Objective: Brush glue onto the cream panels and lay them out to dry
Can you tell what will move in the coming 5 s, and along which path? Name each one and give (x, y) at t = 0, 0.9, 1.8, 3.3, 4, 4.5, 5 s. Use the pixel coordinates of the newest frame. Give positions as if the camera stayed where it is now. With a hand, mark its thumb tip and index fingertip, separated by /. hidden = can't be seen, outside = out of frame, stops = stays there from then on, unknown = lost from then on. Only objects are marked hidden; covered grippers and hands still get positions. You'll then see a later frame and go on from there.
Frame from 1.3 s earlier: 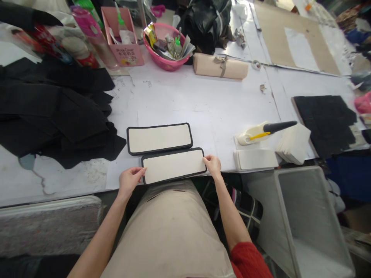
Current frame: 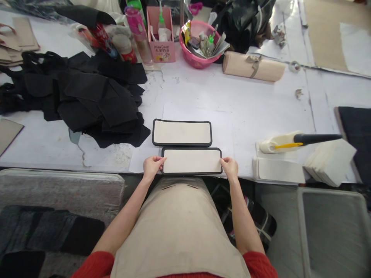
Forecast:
cream panel with black backing: (192, 161) (190, 162) (191, 161) (191, 161) (191, 162) (187, 153) (181, 131)
left hand: (166, 158)/(163, 161) (166, 158)/(163, 161) (160, 157)/(159, 159) (180, 168)/(184, 156) (164, 167)/(163, 158) (157, 151)/(154, 149) (154, 129)/(150, 126)
right hand: (221, 160)/(220, 161) (221, 161)/(219, 162) (226, 159)/(225, 159) (206, 162)/(212, 149) (216, 164)/(220, 159) (219, 156)/(221, 154) (209, 134)/(213, 129)

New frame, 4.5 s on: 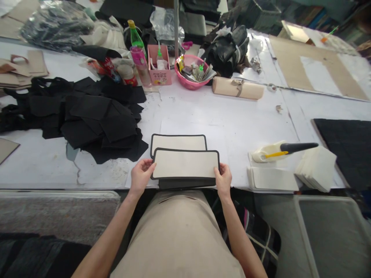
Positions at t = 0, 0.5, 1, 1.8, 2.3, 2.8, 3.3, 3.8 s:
cream panel with black backing: (185, 164) (179, 144) (179, 137) (179, 137) (179, 142) (176, 141) (83, 167) (84, 167)
stack of black-edged cream panels: (179, 143) (179, 143) (179, 143) (179, 143) (181, 147) (182, 144) (108, 168) (98, 170)
left hand: (157, 163)/(153, 162) (153, 143)/(150, 140) (184, 149)/(186, 137) (170, 143)/(167, 132) (159, 143)/(155, 143) (160, 139)/(156, 139) (67, 167)/(72, 164) (77, 165)/(71, 166)
right hand: (215, 167)/(217, 164) (205, 146)/(208, 142) (184, 144)/(184, 134) (176, 148)/(174, 138) (202, 140)/(209, 138) (197, 139)/(203, 139) (137, 158)/(149, 154) (123, 167)/(137, 158)

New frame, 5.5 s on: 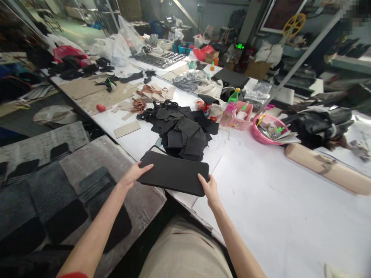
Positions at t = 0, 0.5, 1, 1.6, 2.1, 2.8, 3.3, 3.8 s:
stack of black rounded panels: (173, 173) (157, 166) hidden hidden hidden hidden hidden hidden
stack of long cream panels: (343, 272) (343, 272) (343, 272) (343, 272) (343, 272) outside hidden hidden
right hand: (200, 174)/(202, 176) (185, 168)/(194, 168) (208, 206)/(211, 204) outside outside outside unknown

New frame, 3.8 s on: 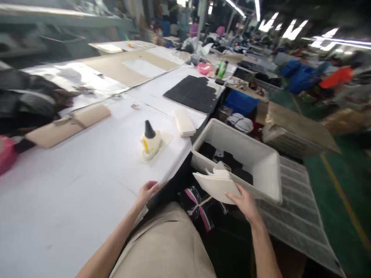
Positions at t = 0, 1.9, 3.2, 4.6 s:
stack of long cream panels: (217, 185) (75, 244) (89, 245) (55, 270)
yellow glue brush: (146, 146) (146, 146) (148, 151) (49, 272)
left hand: (160, 184)/(158, 185) outside/(46, 274) outside outside

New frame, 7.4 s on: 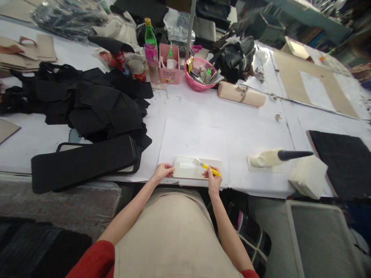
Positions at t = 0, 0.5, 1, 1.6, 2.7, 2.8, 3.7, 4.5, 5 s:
yellow glue brush: (208, 168) (199, 171) (231, 176) (192, 170) (228, 185) (232, 185) (217, 172) (226, 187) (204, 176)
right hand: (210, 167)/(210, 167) (202, 171)/(201, 170) (232, 175)/(230, 175) (192, 172)/(189, 170) (230, 185)/(228, 185) (230, 187)/(229, 185) (222, 174)/(220, 172) (226, 190)/(225, 187) (205, 180)/(203, 176)

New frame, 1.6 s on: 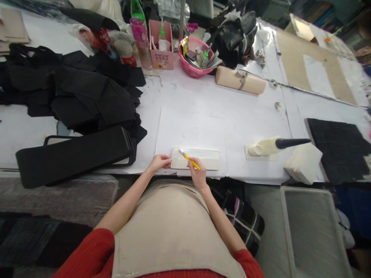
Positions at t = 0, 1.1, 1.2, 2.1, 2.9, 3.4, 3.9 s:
yellow glue brush: (190, 160) (226, 174) (229, 174) (215, 162) (223, 175) (201, 166) (235, 170)
right hand: (189, 162)/(187, 160) (227, 174)/(225, 174) (227, 175)/(226, 173) (220, 163)/(217, 162) (224, 179)/(222, 175) (203, 169)/(200, 166) (232, 170)/(231, 168)

